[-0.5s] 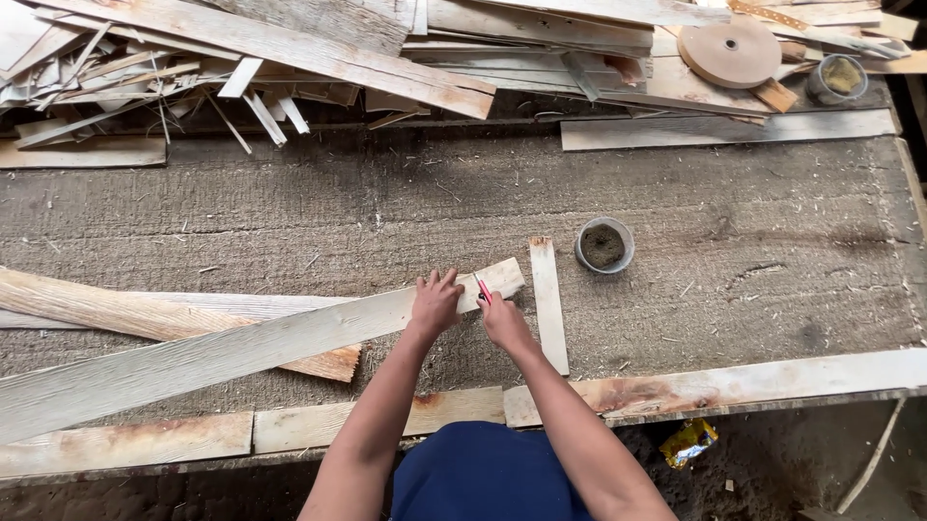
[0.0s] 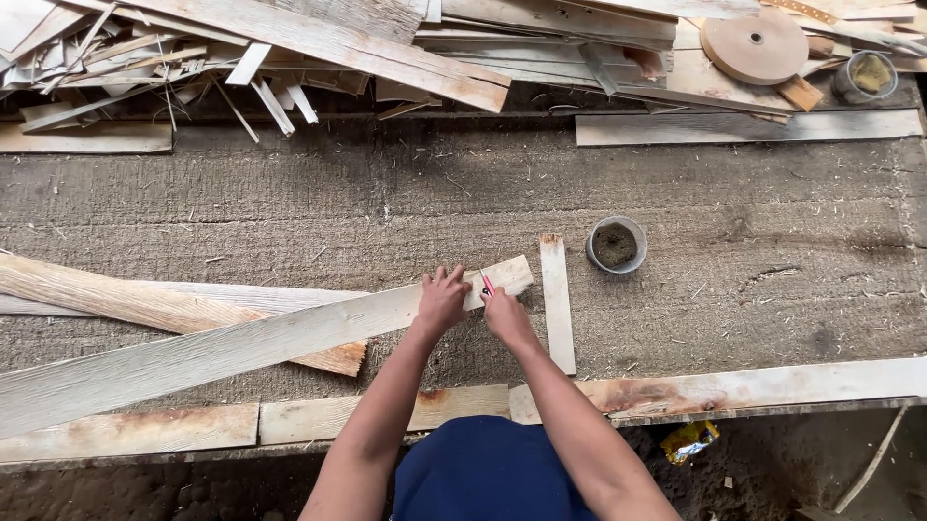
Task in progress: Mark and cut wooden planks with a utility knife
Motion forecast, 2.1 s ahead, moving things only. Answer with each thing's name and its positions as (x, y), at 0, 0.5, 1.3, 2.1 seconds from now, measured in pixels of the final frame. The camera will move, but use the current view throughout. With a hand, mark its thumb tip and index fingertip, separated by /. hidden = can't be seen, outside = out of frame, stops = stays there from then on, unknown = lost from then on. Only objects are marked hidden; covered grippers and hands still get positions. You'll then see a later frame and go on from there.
red utility knife: (488, 287) (488, 287) (496, 311) (524, 312)
right hand: (479, 301)/(490, 309) (476, 302)/(487, 312) (487, 329)/(497, 337) (506, 324)/(514, 339)

